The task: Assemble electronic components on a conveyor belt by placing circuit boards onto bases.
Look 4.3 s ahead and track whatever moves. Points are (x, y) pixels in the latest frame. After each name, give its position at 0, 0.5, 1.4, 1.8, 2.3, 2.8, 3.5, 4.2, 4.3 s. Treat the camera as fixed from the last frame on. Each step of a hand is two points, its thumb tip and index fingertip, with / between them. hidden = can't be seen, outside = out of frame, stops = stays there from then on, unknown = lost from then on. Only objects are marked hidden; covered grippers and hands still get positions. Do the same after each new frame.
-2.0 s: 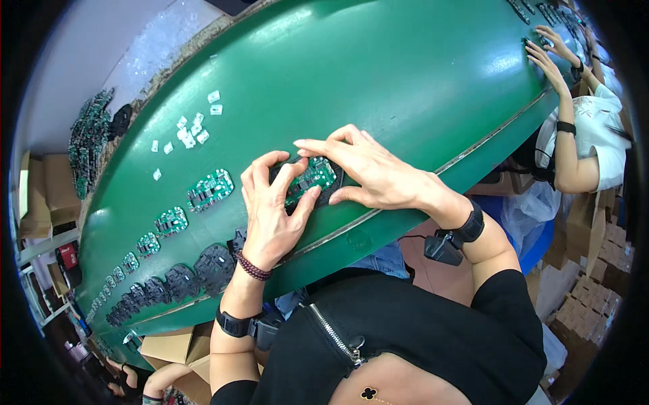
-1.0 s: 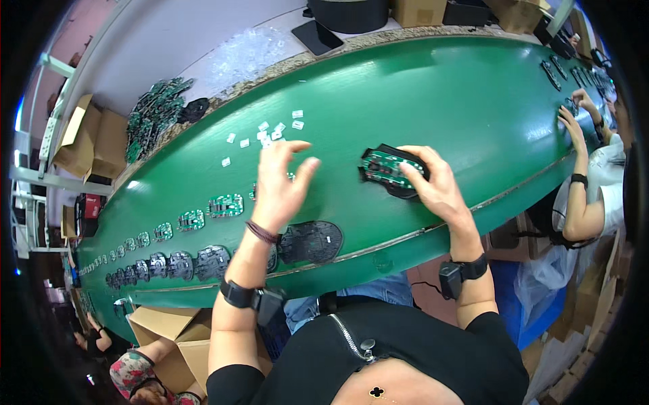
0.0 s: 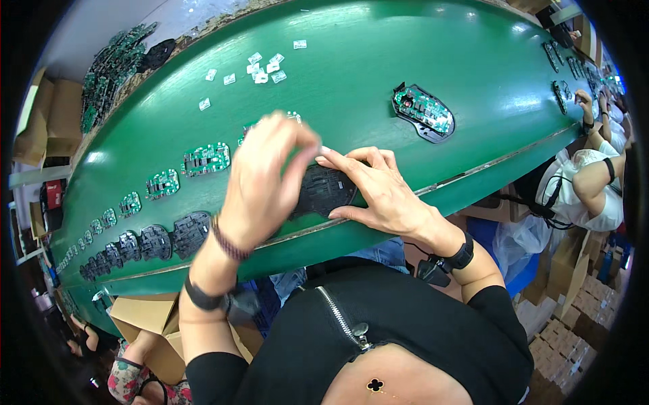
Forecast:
black mouse base: (322, 190) (324, 188) (309, 191) (312, 190) (309, 190) (320, 190) (323, 189) (316, 193) (316, 193)
green circuit board: (253, 130) (253, 130) (308, 196) (310, 192) (309, 191) (319, 187) (321, 186) (317, 192) (317, 194)
left hand: (304, 150)/(306, 142) (315, 194)/(316, 184) (293, 225)/(276, 178) (293, 223)/(278, 178) (294, 222)/(278, 174) (311, 202)/(309, 168) (317, 205)/(318, 164) (309, 191)/(295, 169) (309, 192)/(297, 175)
right hand: (337, 214)/(324, 148) (323, 151)/(309, 89) (345, 207)/(323, 173) (343, 203)/(322, 168) (339, 203)/(316, 168) (337, 212)/(317, 149) (337, 207)/(318, 141) (337, 218)/(318, 151) (335, 218)/(319, 150)

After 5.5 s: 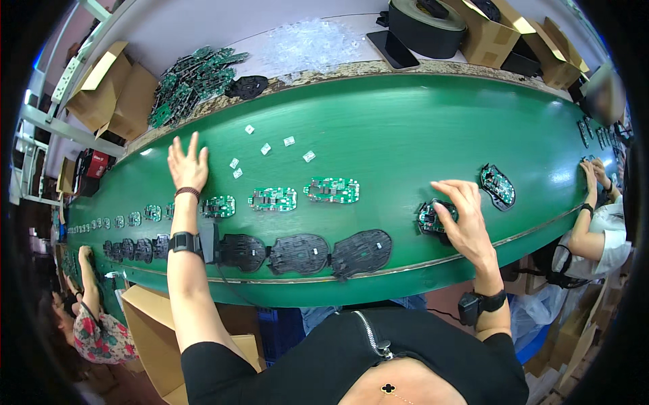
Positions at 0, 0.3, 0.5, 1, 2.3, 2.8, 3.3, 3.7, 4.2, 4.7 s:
black mouse base: (438, 220) (451, 216) stops
green circuit board: (436, 217) (451, 213) stops
black mouse base: (362, 253) (362, 253) (362, 253) (365, 244) (381, 240) (383, 238) (365, 238) (363, 237) (377, 237) (389, 240)
green circuit board: (333, 190) (333, 190) (347, 180) (361, 180) (364, 178) (376, 177) (372, 237) (370, 238) (377, 235) (384, 236)
left hand: (206, 147)/(196, 131) (306, 152)/(306, 142) (310, 146)/(307, 143) (300, 154)/(296, 153) (368, 241)/(368, 235) (369, 244)/(370, 229) (345, 260)/(348, 215) (347, 261)/(350, 216) (368, 249)/(372, 209) (370, 244)/(375, 219)
right hand: (434, 207)/(431, 184) (347, 205)/(341, 169) (361, 194)/(353, 158) (372, 270)/(367, 218) (366, 192)/(364, 156) (378, 193)/(377, 160) (388, 256)/(375, 222) (385, 252)/(372, 220) (380, 254)/(375, 214) (383, 261)/(384, 204)

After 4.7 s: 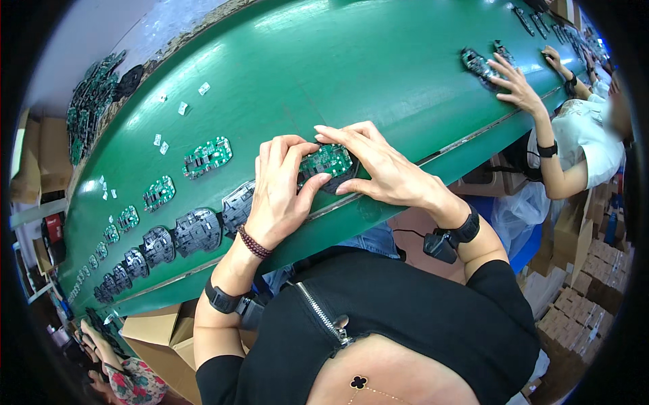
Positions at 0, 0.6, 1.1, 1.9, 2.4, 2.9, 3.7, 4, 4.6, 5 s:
black mouse base: (327, 168) (329, 169) (320, 174) (336, 149) stops
green circuit board: (324, 164) (325, 166) (321, 175) (343, 140) stops
black mouse base: (237, 207) (237, 207) (237, 207) (237, 207) (237, 207) (259, 206) (268, 205) (265, 205) (267, 203) (272, 202)
green circuit board: (207, 157) (207, 157) (207, 157) (207, 157) (207, 157) (234, 138) (245, 173) (249, 215) (258, 206) (265, 203)
small clear plastic lens: (204, 88) (204, 88) (204, 88) hidden hidden (259, 208) (272, 200) hidden hidden hidden
left hand: (321, 177)/(315, 147) (325, 176)/(316, 148) (314, 167)/(303, 158) (211, 81)/(210, 78) (211, 98)/(208, 96) (261, 210)/(254, 205) (263, 237)/(220, 189) (260, 234)/(226, 192) (260, 233)/(225, 191) (275, 218)/(255, 183)
right hand: (342, 191)/(319, 127) (339, 187)/(318, 129) (332, 178)/(320, 143) (404, 98)/(401, 79) (268, 132)/(253, 106) (254, 145)/(237, 118) (283, 176)/(253, 144) (295, 215)/(256, 188) (297, 210)/(256, 186) (292, 212)/(254, 169)

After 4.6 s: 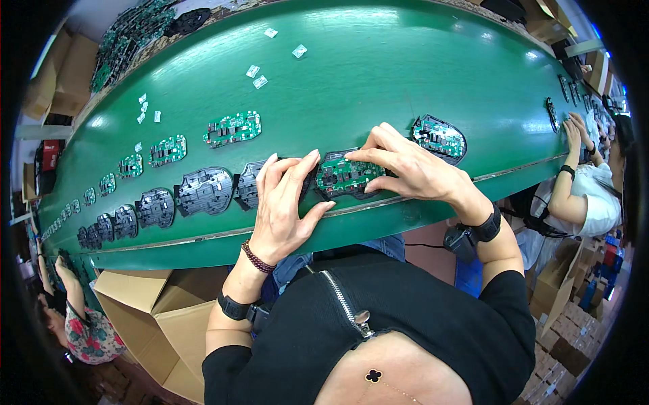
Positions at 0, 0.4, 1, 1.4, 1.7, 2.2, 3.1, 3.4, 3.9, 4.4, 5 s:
black mouse base: (347, 174) (356, 174) (359, 174) (359, 176) (362, 173) (365, 164) (335, 178) stops
green circuit board: (350, 172) (356, 171) (356, 172) (353, 178) (354, 180) (361, 160) (385, 156) stops
black mouse base: (248, 185) (248, 185) (248, 185) (248, 185) (248, 185) (248, 185) (285, 183) (290, 182) (279, 184) stops
green circuit board: (232, 129) (232, 129) (232, 129) (232, 129) (232, 129) (232, 129) (264, 125) (292, 122) (288, 133) (269, 185) (275, 182)
small clear plastic lens: (299, 51) (299, 51) (299, 51) (299, 51) (299, 51) (307, 50) (279, 183) (287, 182) (285, 181) hidden hidden
left hand: (323, 205)/(314, 150) (349, 191)/(343, 152) (351, 186)/(349, 157) (337, 174)/(327, 158) (347, 172)/(333, 162) (308, 48)/(302, 34) (279, 185)/(277, 178) (285, 185)/(284, 177) (273, 195)/(262, 162) (261, 210)/(247, 163) (260, 210)/(248, 163)
right hand: (371, 189)/(345, 154) (367, 190)/(351, 138) (364, 198)/(358, 137) (364, 199)/(362, 141) (365, 169)/(357, 153) (368, 157)/(366, 123) (286, 131)/(273, 101) (315, 134)/(309, 103) (320, 149)/(310, 109) (306, 196)/(282, 161) (305, 193)/(284, 159)

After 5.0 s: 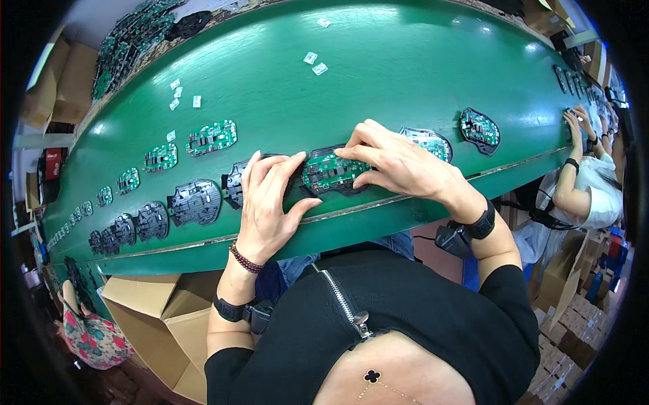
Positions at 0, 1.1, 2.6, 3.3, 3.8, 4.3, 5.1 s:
black mouse base: (333, 171) (344, 172) (335, 168) (337, 146) (340, 147) (356, 144) (354, 148)
green circuit board: (337, 170) (345, 169) (335, 165) (337, 144) (341, 144) (356, 142) (356, 148)
left hand: (309, 202)/(302, 153) (341, 182)/(337, 149) (324, 152)/(318, 134) (334, 54)/(333, 27) (221, 71)/(219, 48) (356, 149)/(358, 118) (350, 155)/(345, 125)
right hand: (358, 183)/(339, 149) (362, 191)/(346, 135) (361, 142)/(347, 136) (384, 117)/(387, 101) (357, 168)/(352, 109) (366, 168)/(366, 120) (374, 170)/(379, 125)

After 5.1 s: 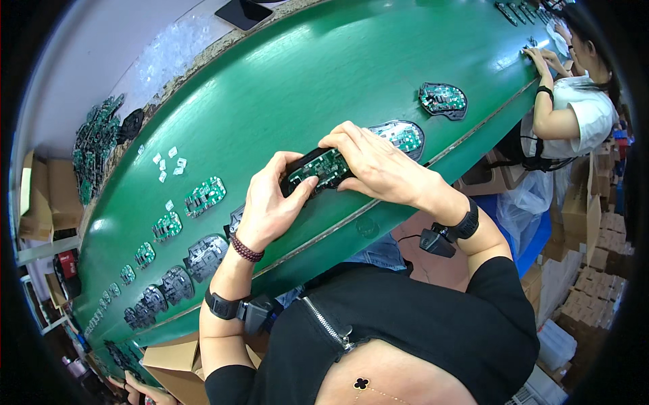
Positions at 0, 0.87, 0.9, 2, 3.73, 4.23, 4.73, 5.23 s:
black mouse base: (316, 171) (315, 167) (313, 167) (356, 127) stops
green circuit board: (317, 170) hidden hidden (356, 124) stops
black mouse base: (236, 220) (236, 220) (236, 220) (236, 220) (282, 203) (283, 203) (264, 212) (264, 213)
green circuit board: (205, 196) (205, 196) (205, 196) (205, 196) (256, 150) (262, 144) (262, 211) (265, 211)
left hand: (313, 179)/(301, 153) (288, 188)/(288, 172) (284, 190)/(286, 175) (127, 191)/(113, 180) (284, 207)/(281, 203) (286, 209)/(277, 196) (283, 235)/(256, 195) (279, 236)/(254, 199)
right hand: (340, 185)/(326, 144) (335, 174)/(321, 146) (337, 176)/(321, 150) (304, 203)/(269, 155) (279, 157)/(264, 131) (286, 151)/(270, 122) (313, 207)/(277, 182) (312, 210)/(280, 185)

